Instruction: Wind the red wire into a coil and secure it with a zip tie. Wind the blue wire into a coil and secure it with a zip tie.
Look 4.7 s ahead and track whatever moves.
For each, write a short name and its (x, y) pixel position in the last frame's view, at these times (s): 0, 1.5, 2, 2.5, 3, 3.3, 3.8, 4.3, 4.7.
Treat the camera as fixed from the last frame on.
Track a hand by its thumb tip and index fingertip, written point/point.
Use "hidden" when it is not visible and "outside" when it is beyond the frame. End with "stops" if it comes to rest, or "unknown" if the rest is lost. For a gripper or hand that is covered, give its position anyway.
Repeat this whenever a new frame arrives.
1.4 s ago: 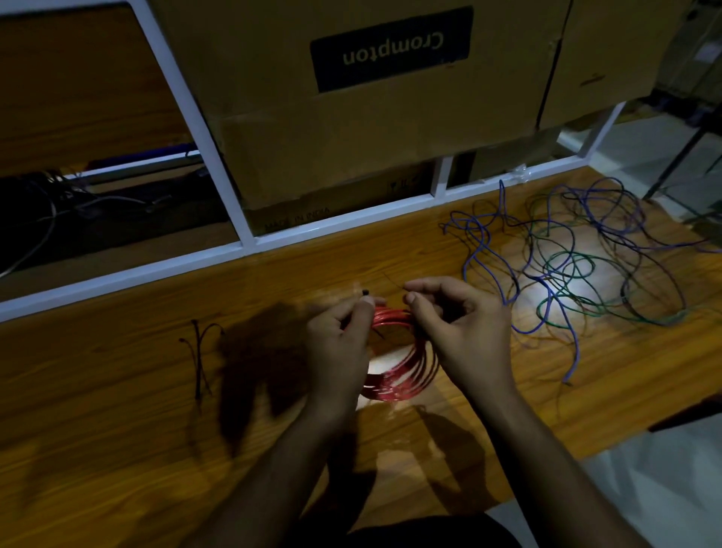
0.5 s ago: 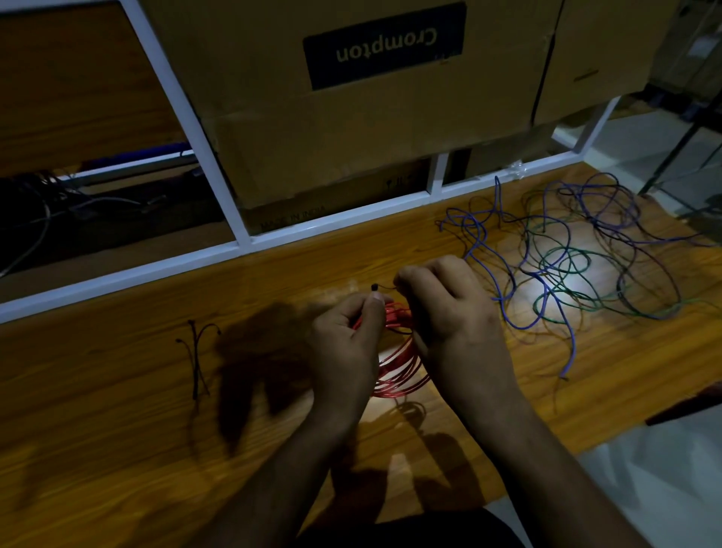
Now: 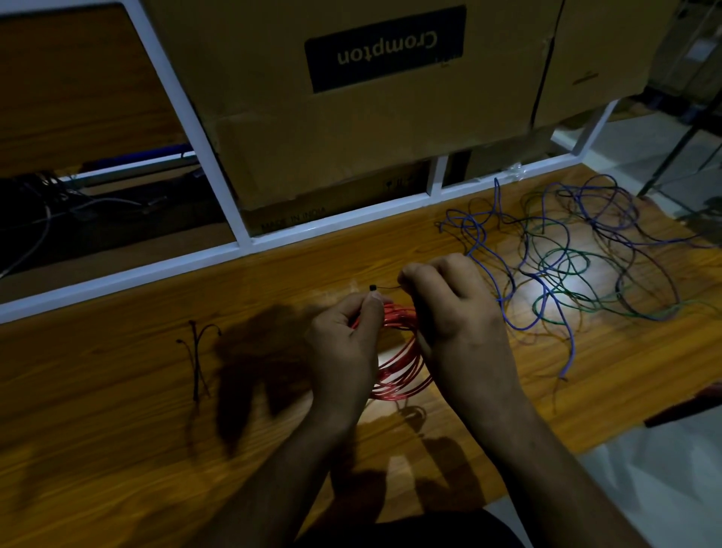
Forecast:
red wire coil: (395, 350) (397, 366) (403, 376) (379, 354) (371, 356) (357, 328) (339, 307) stops
black zip tie: (384, 294) (398, 316) (400, 296) (379, 290) (337, 283) (345, 275) (327, 261) stops
left hand: (372, 294)/(391, 297) (392, 301)/(398, 298) (386, 302)/(400, 317) (353, 293)/(369, 302) (329, 294)/(351, 309) (325, 297)/(334, 293) (313, 306)/(313, 290) (323, 314)/(328, 296) (452, 338)/(463, 319)
right hand: (409, 298)/(406, 272) (391, 279)/(400, 291) (411, 231)/(410, 243) (387, 209)/(389, 226) (368, 253)/(358, 267) (373, 301)/(364, 315) (353, 277)/(353, 282) (397, 289)/(396, 277) (539, 321)/(555, 301)

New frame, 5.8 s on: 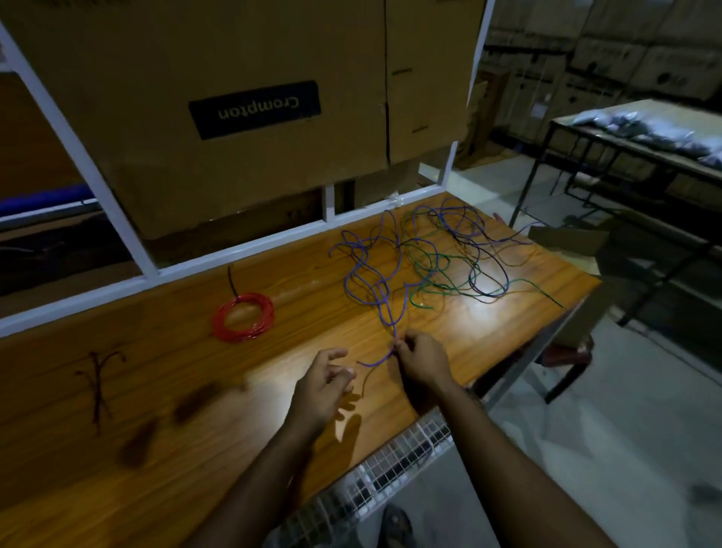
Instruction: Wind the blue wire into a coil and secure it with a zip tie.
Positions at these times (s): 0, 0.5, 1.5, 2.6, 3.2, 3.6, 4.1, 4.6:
blue wire: (375, 282) (365, 287) (366, 279) (392, 297) (367, 318) (359, 297) (332, 278) (336, 263)
left hand: (348, 368)/(348, 351) (350, 385)/(359, 361) (319, 319)/(325, 311) (386, 294)/(398, 290) (364, 292)/(345, 304) (269, 183)/(286, 211) (281, 179)/(299, 206) (321, 200)/(342, 230)
right hand: (397, 342)/(397, 350) (406, 324)/(416, 318) (378, 328)/(388, 317) (425, 290)/(434, 304) (412, 264)/(399, 276) (388, 309)/(386, 324) (361, 278)/(368, 287) (344, 195)/(355, 206)

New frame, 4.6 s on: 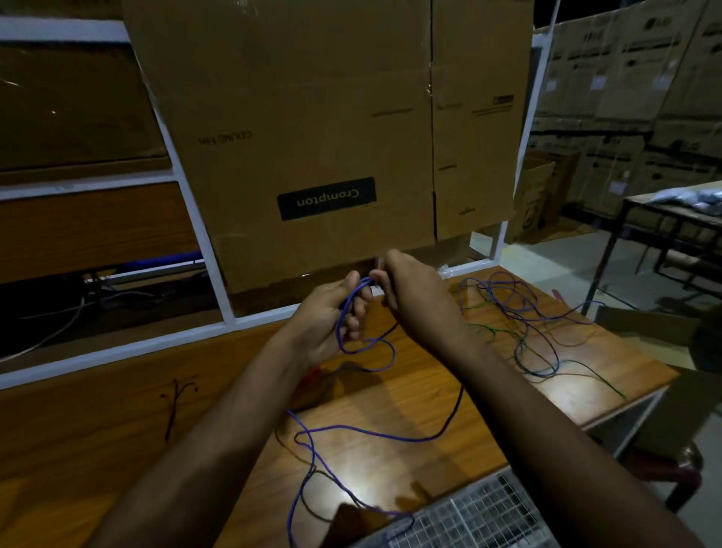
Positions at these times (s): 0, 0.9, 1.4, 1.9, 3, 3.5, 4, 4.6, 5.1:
blue wire: (363, 322) (339, 283) (348, 283) (351, 290) (333, 282) (355, 303) (338, 301) (334, 286) (344, 279)
left hand: (356, 272)/(369, 296) (311, 250)/(304, 268) (322, 251)/(318, 269) (328, 263)/(327, 282) (305, 254)/(308, 270) (334, 271)/(334, 289) (310, 272)/(310, 289) (307, 258)/(307, 273) (313, 255)/(315, 270)
right hand: (373, 269)/(382, 278) (451, 348)/(432, 341) (412, 345)/(408, 342) (384, 322)/(362, 319) (451, 338)/(446, 330) (394, 339)/(369, 348) (425, 313)/(425, 309) (391, 366)/(390, 367) (389, 331)/(385, 331)

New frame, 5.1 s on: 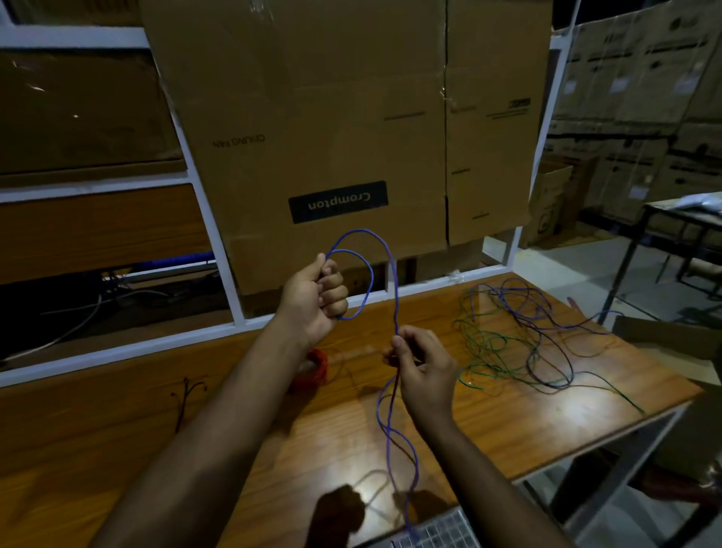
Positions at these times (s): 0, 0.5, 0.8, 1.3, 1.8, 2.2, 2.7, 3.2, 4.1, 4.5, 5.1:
blue wire: (354, 282) (351, 289) (360, 301) (368, 316) (369, 321) (375, 329) (375, 317) (342, 276) (367, 299) (366, 310) (338, 271)
left hand: (323, 257)/(325, 273) (328, 261)/(329, 277) (339, 270)/(341, 288) (357, 280)/(368, 294) (359, 285)/(354, 305) (365, 292)/(354, 312) (357, 281)/(350, 301) (314, 243)/(311, 262) (345, 262)/(349, 282) (342, 267)/(351, 292) (303, 236)/(297, 256)
right hand: (398, 336)/(394, 336) (412, 336)/(410, 347) (392, 351)/(364, 352) (350, 318)/(371, 299) (397, 305)/(392, 299) (384, 291)/(386, 291) (388, 266)/(395, 302) (421, 404)/(412, 400) (379, 305)/(365, 295) (362, 270)/(386, 279) (434, 377)/(423, 376)

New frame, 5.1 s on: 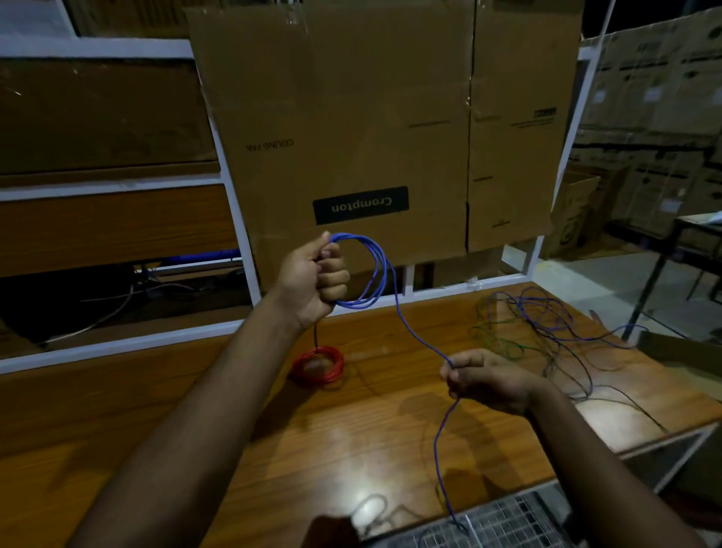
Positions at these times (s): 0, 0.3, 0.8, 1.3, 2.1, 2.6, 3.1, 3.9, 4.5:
blue wire: (360, 271) (360, 265) (382, 292) (392, 311) (386, 284) (399, 284) (409, 311) (348, 269) (369, 288)
left hand: (328, 236)/(323, 255) (328, 234)/(332, 254) (359, 261)/(364, 284) (375, 265)/(378, 289) (359, 246)/(358, 266) (374, 248)/(377, 269) (388, 266)/(398, 285) (317, 236)/(315, 255) (341, 251)/(345, 273)
right hand: (449, 379)/(438, 378) (440, 342)/(440, 346) (383, 323)/(378, 331) (389, 263)/(408, 273) (446, 372)/(443, 386) (421, 344)/(386, 336) (406, 266)/(414, 262) (471, 337)/(476, 344) (388, 339)/(371, 344)

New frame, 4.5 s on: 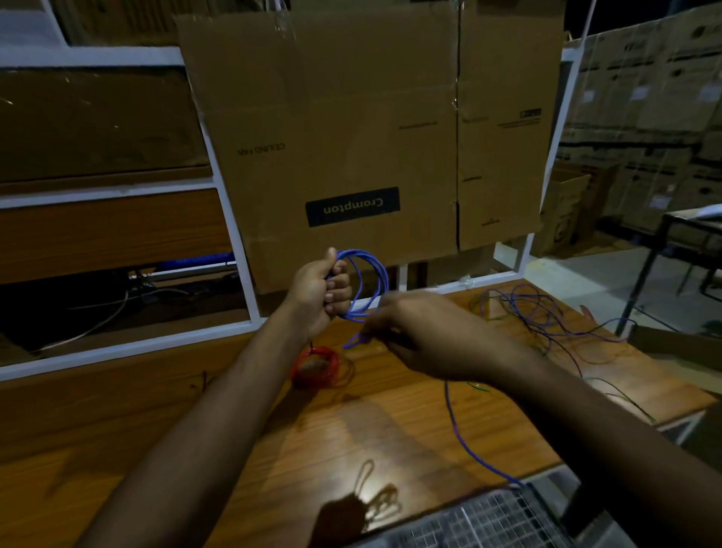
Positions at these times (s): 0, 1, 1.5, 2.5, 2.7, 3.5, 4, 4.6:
blue wire: (359, 286) (380, 298) (355, 277) (387, 309) (388, 304) (347, 290) (364, 288) (374, 314)
left hand: (332, 251)/(335, 272) (361, 253)/(362, 278) (328, 240)/(329, 261) (368, 270)/(371, 290) (364, 264)/(366, 287) (318, 255)/(316, 276) (334, 255)/(339, 276) (362, 271)/(383, 290)
right hand: (377, 334)/(361, 340) (382, 245)/(389, 281) (439, 367)/(429, 370) (366, 285)/(376, 277) (364, 279)/(383, 264) (438, 289)/(442, 313) (423, 347)/(427, 358) (360, 319)/(363, 309)

